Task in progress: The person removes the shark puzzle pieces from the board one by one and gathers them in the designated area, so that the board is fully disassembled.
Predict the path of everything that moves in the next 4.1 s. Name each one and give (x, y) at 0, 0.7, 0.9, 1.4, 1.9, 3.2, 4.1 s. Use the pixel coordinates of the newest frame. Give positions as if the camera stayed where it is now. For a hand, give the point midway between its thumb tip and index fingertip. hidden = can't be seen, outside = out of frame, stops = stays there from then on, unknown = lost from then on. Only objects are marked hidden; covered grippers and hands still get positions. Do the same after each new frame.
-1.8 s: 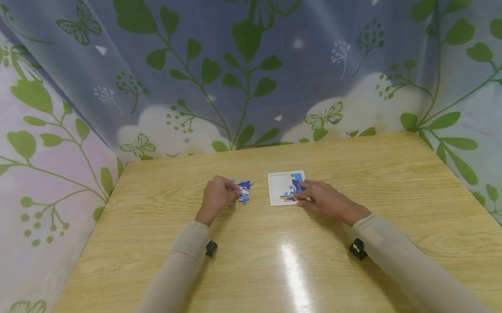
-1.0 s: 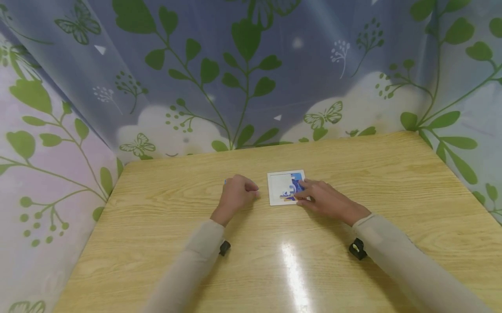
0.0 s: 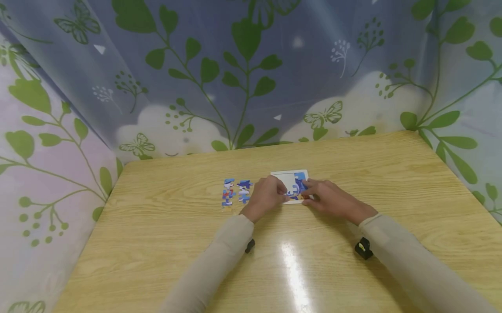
blue, white and orange puzzle edge piece: (292, 196) (292, 196) (292, 194) (286, 195) (264, 197) (245, 208) (244, 207)
left hand: (286, 193) (286, 191) (286, 190) (280, 190) (258, 192) (239, 203) (255, 191)

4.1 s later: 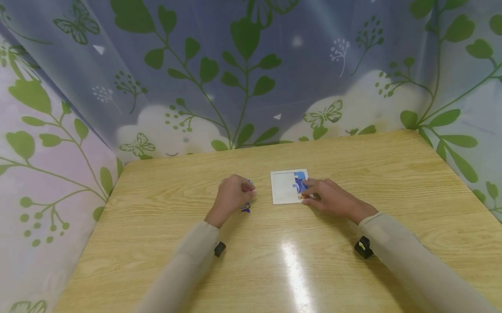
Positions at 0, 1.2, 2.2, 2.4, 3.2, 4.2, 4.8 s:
light blue puzzle corner piece: (300, 175) (299, 175) (299, 173) (297, 173) (266, 174) (259, 180) (259, 181)
left hand: (255, 190) (292, 178) (294, 177) (292, 176) (263, 177) (257, 181) (268, 180)

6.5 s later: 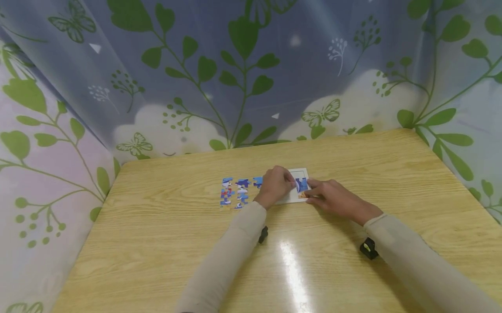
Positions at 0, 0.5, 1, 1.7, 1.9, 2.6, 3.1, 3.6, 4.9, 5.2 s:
dark blue shark puzzle edge piece: (301, 184) (299, 183) (285, 183) (264, 188) (261, 189) stops
left hand: (293, 183) (290, 181) (277, 182) (257, 187) (254, 189) (253, 191) (264, 186) (286, 188) (297, 189) (297, 189)

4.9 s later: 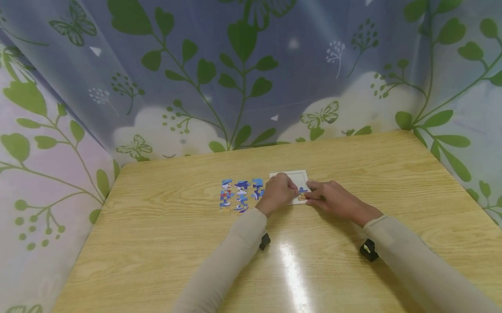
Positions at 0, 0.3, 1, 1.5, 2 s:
orange and blue puzzle corner piece: (302, 194) (302, 194) (283, 195) (265, 203) (260, 208)
left hand: (296, 190) (296, 190) (277, 189) (260, 196) (254, 201)

